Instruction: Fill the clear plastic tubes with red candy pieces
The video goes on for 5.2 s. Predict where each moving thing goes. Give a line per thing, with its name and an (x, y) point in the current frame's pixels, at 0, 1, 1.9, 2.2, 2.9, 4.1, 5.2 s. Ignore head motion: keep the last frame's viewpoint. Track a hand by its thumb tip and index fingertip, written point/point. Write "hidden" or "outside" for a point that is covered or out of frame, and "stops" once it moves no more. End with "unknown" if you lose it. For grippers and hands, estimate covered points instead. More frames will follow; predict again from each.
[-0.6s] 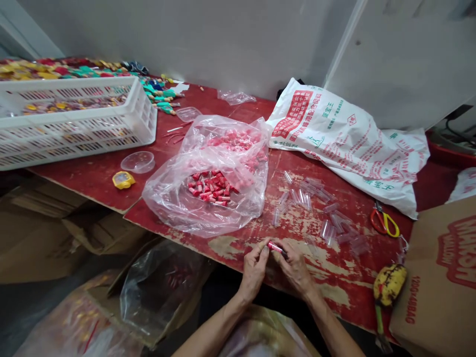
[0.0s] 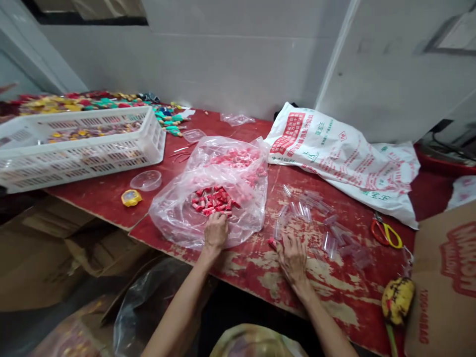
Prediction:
red candy piece: hidden (265, 234) (267, 245) (266, 251) (272, 230) stops
clear plastic tube: hidden (283, 239) (278, 245) (271, 253) (276, 233) stops
left hand: (226, 219)/(230, 217) (262, 235)/(258, 233) (266, 249)/(264, 243) (268, 256)/(270, 249) (224, 213)/(229, 213) (260, 245)/(258, 239) (220, 222)/(227, 219)
right hand: (281, 240)/(282, 232) (280, 249)/(282, 242) (278, 254)/(279, 249) (272, 262)/(269, 255) (286, 222)/(284, 217) (284, 256)/(277, 246) (277, 257)/(275, 247)

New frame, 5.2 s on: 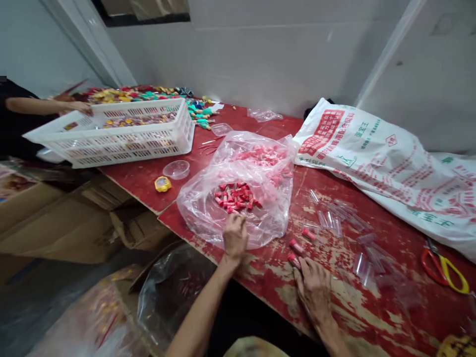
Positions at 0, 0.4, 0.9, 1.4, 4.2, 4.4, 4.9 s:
red candy piece: hidden hidden (276, 252) (291, 266) (304, 245) stops
clear plastic tube: hidden hidden (311, 248) (299, 273) (310, 250) stops
left hand: (242, 222)/(249, 219) (235, 215)/(235, 210) (274, 255)/(271, 245) (291, 268)/(292, 254) (290, 276)/(298, 271) (282, 260)/(289, 263) (232, 206)/(232, 206)
right hand: (300, 271)/(297, 258) (322, 222)/(321, 220) (313, 243)/(313, 239) (297, 274)/(292, 261) (293, 276)/(288, 265) (288, 276)/(285, 265) (315, 225)/(310, 222)

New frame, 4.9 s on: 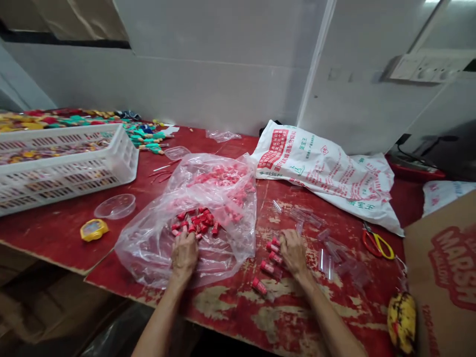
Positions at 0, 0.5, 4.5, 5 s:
red candy piece: hidden (229, 269) hidden (267, 216)
left hand: (195, 236)/(195, 237) (227, 270)/(226, 264) unknown

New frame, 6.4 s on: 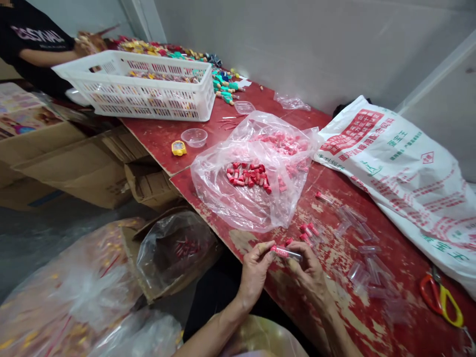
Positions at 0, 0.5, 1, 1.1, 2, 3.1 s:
red candy piece: (280, 251) (282, 238) (297, 212) stops
clear plastic tube: (293, 256) (285, 244) (303, 217) stops
red candy piece: hidden hidden hidden hidden (276, 225) (283, 240)
left hand: (275, 251)/(275, 243) (279, 236)/(286, 230) (252, 180)/(253, 180) (250, 181)/(251, 181) (274, 227)/(269, 223) (279, 242)/(281, 233)
right hand: (290, 257)/(290, 249) (289, 243)/(284, 233) (307, 201)/(305, 198) (318, 197)/(317, 195) (312, 219)/(311, 220) (293, 251)/(286, 242)

